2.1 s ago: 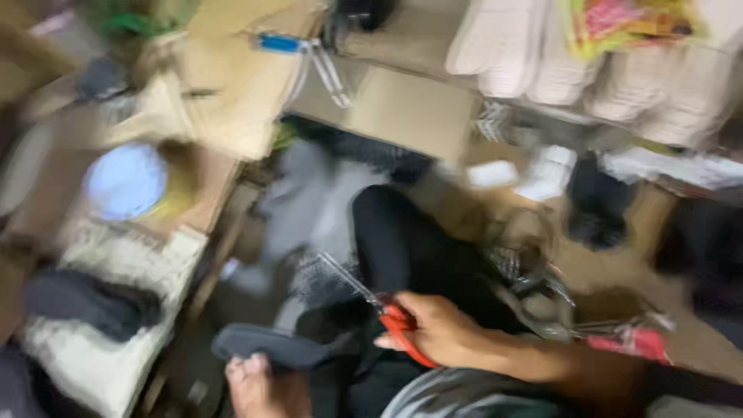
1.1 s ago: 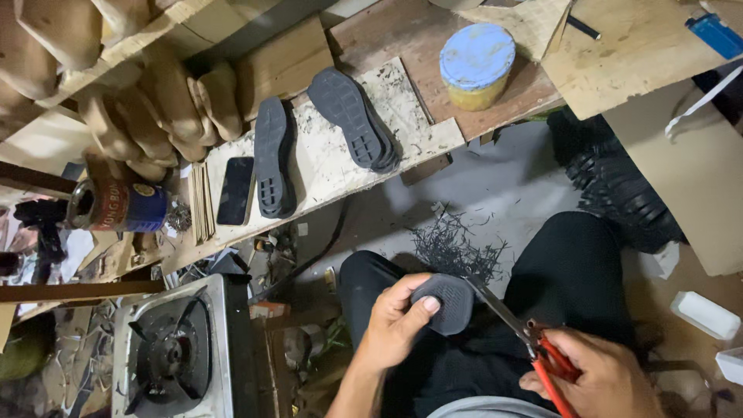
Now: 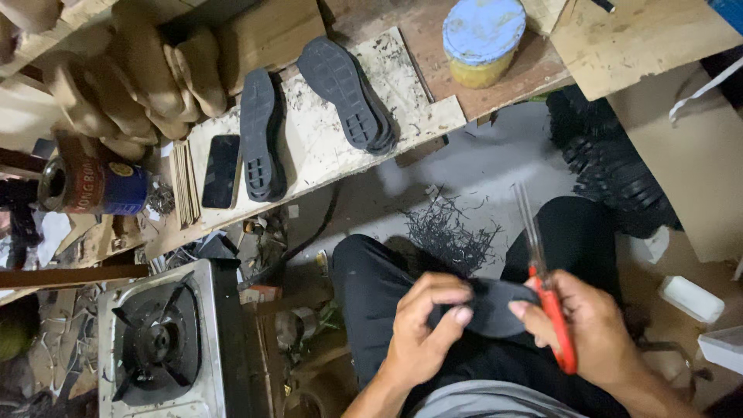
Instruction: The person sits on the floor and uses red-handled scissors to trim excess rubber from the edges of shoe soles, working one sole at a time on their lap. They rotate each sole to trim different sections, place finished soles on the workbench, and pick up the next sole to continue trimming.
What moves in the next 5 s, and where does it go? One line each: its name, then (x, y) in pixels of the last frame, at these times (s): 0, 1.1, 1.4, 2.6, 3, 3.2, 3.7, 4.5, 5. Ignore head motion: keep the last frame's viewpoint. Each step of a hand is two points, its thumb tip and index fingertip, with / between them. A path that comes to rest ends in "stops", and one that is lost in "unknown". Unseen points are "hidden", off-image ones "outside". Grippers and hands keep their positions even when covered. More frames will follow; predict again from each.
red-handled scissors: (543, 282) (541, 304) (544, 291) (527, 282) (535, 283) (536, 283) (491, 305) (523, 341) (514, 344)
dark grey rubber shoe sole: (485, 309) (464, 293) (342, 213) (252, 125) stops
dark grey rubber shoe sole: (345, 93) (345, 93) (345, 93) (337, 82) (331, 81) (336, 193) (440, 301) (429, 310) (433, 312)
left hand: (468, 311)/(467, 295) (415, 284)/(402, 248) (312, 238)/(285, 231) (353, 119)/(321, 107) (328, 124)/(314, 112) (323, 206)/(311, 196) (412, 289)/(415, 281) (421, 322)/(420, 305) (425, 321)/(424, 306)
right hand: (514, 307)/(532, 302) (519, 326)/(530, 310) (518, 313)/(534, 306) (508, 309)/(520, 298) (518, 313)/(531, 302) (520, 314)/(528, 303) (489, 348)/(497, 296) (536, 385)/(533, 329) (521, 387)/(520, 329)

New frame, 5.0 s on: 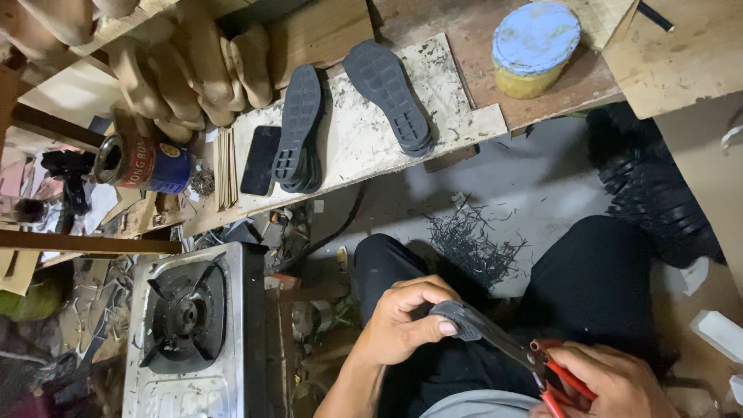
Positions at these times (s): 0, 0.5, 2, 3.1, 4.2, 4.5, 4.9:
red-handled scissors: (536, 362) (544, 366) (555, 376) (538, 342) (524, 337) (510, 330) (514, 337)
dark grey rubber shoe sole: (459, 320) (457, 325) (444, 336) (442, 286) (442, 298) (449, 297) (449, 304)
left hand: (455, 328)/(454, 313) (456, 334)/(455, 317) (449, 351)/(452, 330) (453, 305)/(442, 263) (412, 276)/(409, 263) (432, 289)/(428, 275) (432, 295)/(430, 281)
right hand: (541, 407)/(543, 348) (553, 414)/(554, 359) (580, 417)/(576, 366) (535, 383)/(542, 348) (519, 373)/(522, 347) (506, 372)/(519, 319) (504, 372)/(517, 328)

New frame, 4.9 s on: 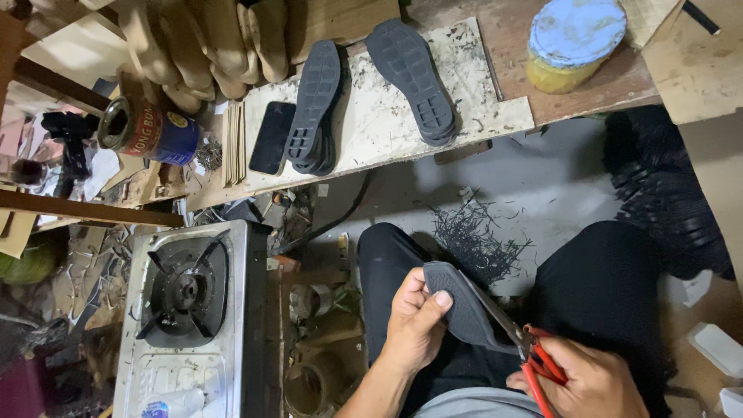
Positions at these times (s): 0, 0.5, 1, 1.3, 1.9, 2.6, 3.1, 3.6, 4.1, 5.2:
red-handled scissors: (522, 343) (530, 337) (530, 341) (531, 346) (548, 362) (549, 365) (554, 362) (547, 329) (556, 303) (533, 355)
dark grey rubber shoe sole: (464, 307) (459, 307) (458, 313) (458, 314) (457, 321) (462, 325) (463, 327) (488, 348) (500, 314) (422, 277)
left hand: (445, 295)/(443, 281) (445, 297)/(447, 281) (451, 308)/(456, 296) (452, 308)/(457, 298) (453, 319)/(457, 307) (459, 323)/(462, 311) (461, 327)/(464, 315) (485, 347)/(498, 318) (467, 334)/(509, 304) (428, 297)/(415, 265)
right hand: (510, 377)/(526, 334) (526, 377)/(539, 332) (530, 386)/(542, 327) (527, 388)/(534, 333) (557, 411)/(554, 354) (561, 416)/(558, 353) (561, 414)/(564, 357) (537, 384)/(546, 348) (517, 343)/(521, 318) (532, 402)/(537, 360)

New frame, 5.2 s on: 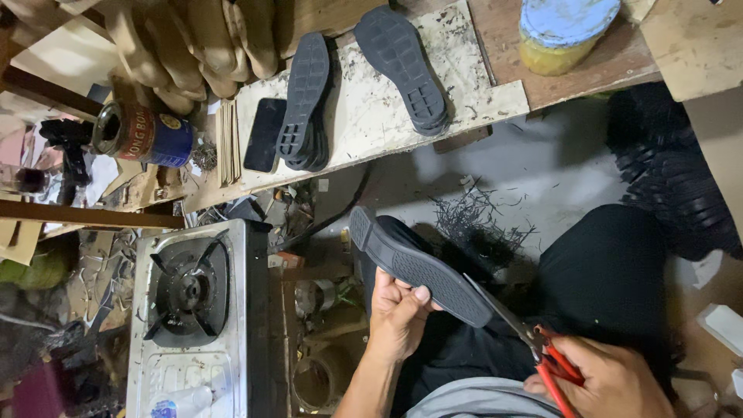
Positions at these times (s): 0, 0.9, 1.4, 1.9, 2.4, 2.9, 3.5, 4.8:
red-handled scissors: (535, 343) (522, 342) (522, 346) (530, 328) (544, 325) (558, 301) (543, 297) (536, 299)
dark grey rubber shoe sole: (418, 268) (434, 287) (438, 293) (442, 299) (438, 291) (270, 160) (308, 84) (303, 90)
left hand: (424, 288)/(410, 256) (438, 298)/(427, 266) (444, 309)/(437, 275) (443, 302)/(442, 278) (406, 275)/(406, 249) (248, 200)/(209, 190) (312, 153)/(295, 120) (396, 121)/(379, 79)
right hand: (534, 390)/(539, 348) (523, 389)/(536, 347) (524, 391)/(531, 334) (512, 367)/(527, 338) (507, 356)/(523, 325) (533, 331)/(547, 316) (521, 323)/(536, 312) (521, 329)/(535, 316)

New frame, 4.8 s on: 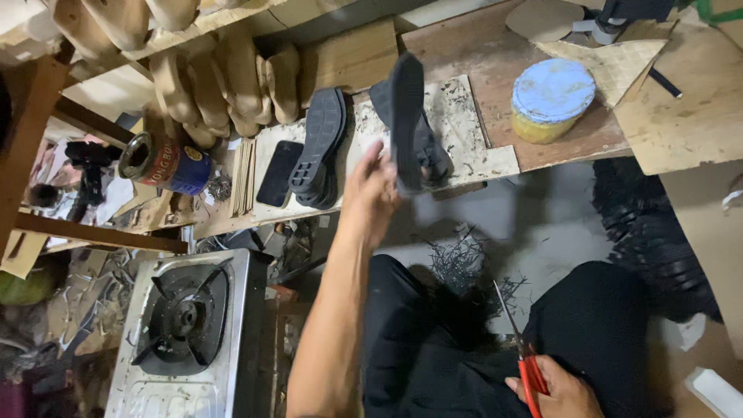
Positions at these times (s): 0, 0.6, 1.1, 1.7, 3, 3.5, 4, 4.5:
red-handled scissors: (524, 351) (516, 361) (502, 370) (504, 375) (520, 381) (524, 385) (537, 398) (537, 400)
dark grey rubber shoe sole: (406, 123) (465, 322) (454, 333) (455, 335) (441, 347) (439, 348) (437, 357) (441, 365)
left hand: (399, 177)/(386, 139) (449, 316)/(449, 293) (431, 318)/(433, 304) (433, 325)/(435, 311) (431, 341)/(440, 330) (431, 343)/(439, 335) (428, 353)/(437, 345) (431, 361)/(439, 353)
right hand: (509, 381)/(523, 369) (501, 387)/(514, 360) (489, 408)/(504, 356) (495, 414)/(503, 361) outside/(529, 370) outside/(530, 382) outside/(532, 388) outside/(536, 399)

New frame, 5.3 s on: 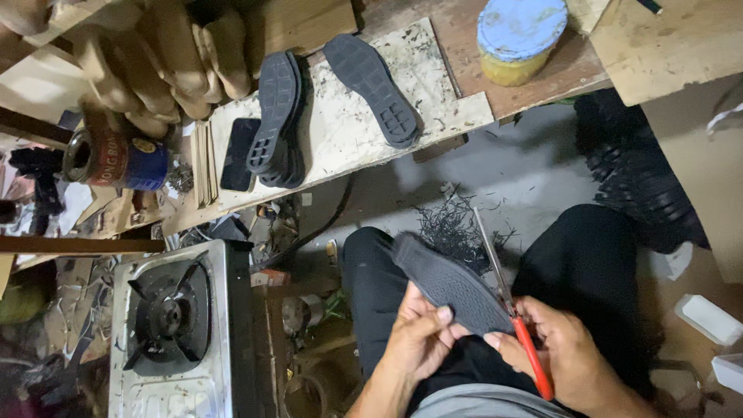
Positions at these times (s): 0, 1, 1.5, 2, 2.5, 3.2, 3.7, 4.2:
red-handled scissors: (512, 311) (500, 332) (504, 339) (508, 342) (506, 346) (501, 339) stops
dark grey rubber shoe sole: (453, 287) (388, 274) (391, 276) (403, 284) (401, 281) (406, 284) (377, 273) (379, 275)
left hand: (445, 310)/(445, 273) (401, 294)/(387, 263) (401, 298)/(390, 266) (411, 312)/(402, 276) (409, 309)/(400, 273) (414, 312)/(405, 275) (388, 291)/(373, 263) (390, 295)/(372, 263)
right hand: (490, 342)/(499, 322) (501, 377)/(510, 331) (505, 383)/(518, 355) (515, 387)/(519, 349) (508, 387)/(526, 375) (498, 376)/(501, 328) (497, 384)/(504, 340) (497, 386)/(507, 354)

